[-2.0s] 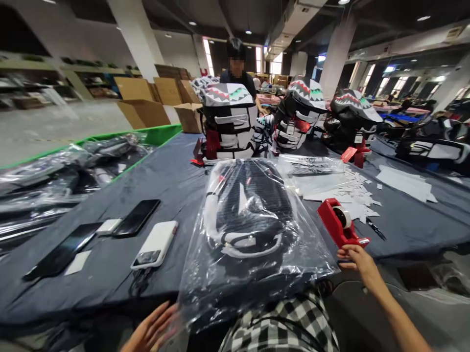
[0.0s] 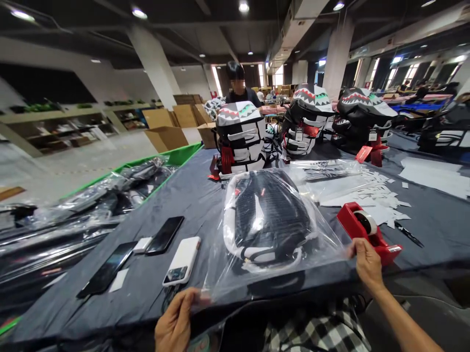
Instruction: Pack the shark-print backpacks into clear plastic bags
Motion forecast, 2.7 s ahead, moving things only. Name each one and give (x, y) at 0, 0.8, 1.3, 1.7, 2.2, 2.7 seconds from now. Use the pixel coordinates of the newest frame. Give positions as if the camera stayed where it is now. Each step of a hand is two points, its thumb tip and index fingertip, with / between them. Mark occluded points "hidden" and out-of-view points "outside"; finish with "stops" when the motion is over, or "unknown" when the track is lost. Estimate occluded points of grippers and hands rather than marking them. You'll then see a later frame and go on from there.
backpack in clear plastic bag: (268, 225) (270, 222) (270, 218) (269, 218) (259, 217) (260, 218)
left hand: (193, 291)/(200, 291) (267, 263)/(260, 260) (269, 248)/(265, 259) (270, 247)/(263, 260) stops
right hand: (357, 239)/(350, 249) (345, 230)/(343, 241) (334, 225)/(337, 237) (377, 230)/(378, 230) (383, 236)/(384, 244) (380, 262)/(384, 277)

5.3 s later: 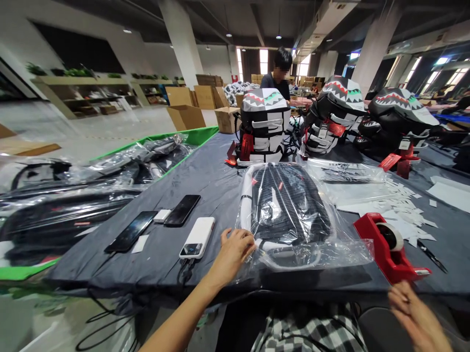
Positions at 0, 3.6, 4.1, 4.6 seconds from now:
black and white shark-print backpack: (264, 106) (256, 107) (270, 150) (292, 216)
right hand: (393, 280)/(404, 297) (278, 106)/(280, 109) unknown

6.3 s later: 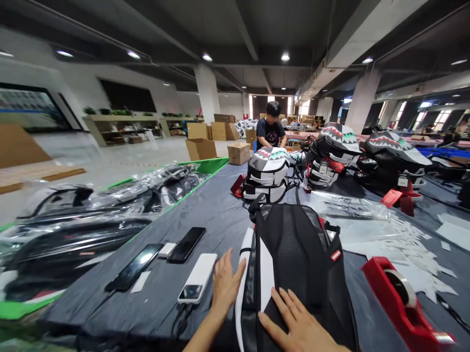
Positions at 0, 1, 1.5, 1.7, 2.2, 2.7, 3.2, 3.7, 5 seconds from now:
black and white shark-print backpack: (294, 274) (287, 251) (280, 250) (285, 256) (286, 254) (285, 248) (281, 253) (298, 278) (282, 270)
left hand: (245, 257)/(239, 250) (227, 218)/(231, 224) (224, 210)/(222, 217) (228, 198)/(225, 196) (273, 209)/(269, 210) (311, 217)/(312, 215) (309, 222)/(310, 226) (308, 219)/(310, 217) (268, 237)/(270, 227)
right hand: (278, 340)/(259, 318) (228, 227)/(233, 231) (235, 219)/(226, 210) (234, 204)/(230, 203) (295, 310)/(294, 309) (321, 205)/(323, 213) (315, 238)/(316, 238) (306, 205)/(312, 202) (291, 238)/(288, 227)

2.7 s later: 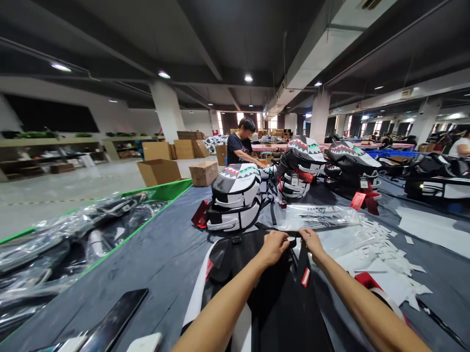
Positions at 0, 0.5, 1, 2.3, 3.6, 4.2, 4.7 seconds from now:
black and white shark-print backpack: (261, 293) (252, 308) outside (258, 326) (248, 295) (254, 297) (257, 315)
left hand: (287, 242)/(289, 239) (287, 249)/(288, 253) (282, 251)/(284, 248) (238, 281)/(241, 267) (272, 338)/(266, 334) (258, 304)/(260, 284) (260, 325)/(264, 294)
right hand: (296, 225)/(299, 235) (292, 279)/(293, 280) (274, 243)/(283, 233) (267, 275)/(263, 260) (251, 296)/(247, 277) outside outside

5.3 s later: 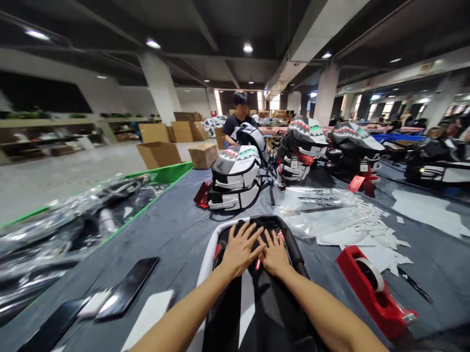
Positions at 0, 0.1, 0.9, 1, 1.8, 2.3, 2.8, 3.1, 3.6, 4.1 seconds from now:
black and white shark-print backpack: (257, 288) (256, 284) (253, 265) (253, 266) (255, 284) (256, 279) (253, 287) (255, 319) stops
clear plastic bag: hidden hidden (312, 209) (312, 208) (305, 199) (320, 171) (323, 225) (327, 240) stops
left hand: (261, 249)/(260, 233) (258, 245)/(259, 229) (266, 259)/(269, 242) (266, 259)/(269, 242) (268, 257)/(269, 241) (268, 256)/(270, 240) (279, 245)/(276, 236) (280, 218)/(269, 200) (275, 229)/(278, 226) (267, 319)/(269, 276)
right hand: (257, 252)/(257, 236) (260, 249)/(257, 235) (305, 232)/(308, 234) unknown

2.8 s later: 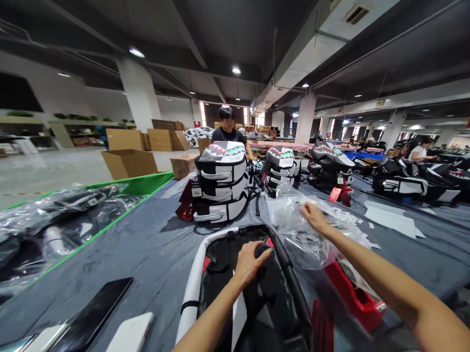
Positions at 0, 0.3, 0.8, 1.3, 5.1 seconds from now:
black and white shark-print backpack: (246, 293) (211, 264) stops
clear plastic bag: (308, 230) (313, 245) (317, 242) (316, 245) (307, 229)
left hand: (269, 252)/(266, 244) (271, 224)/(261, 209) (266, 235)/(269, 232) (261, 324)/(262, 280) unknown
right hand: (297, 213)/(301, 218) (272, 220)/(277, 222) (280, 235)/(276, 232) (302, 254)/(302, 244) (336, 256)/(335, 256)

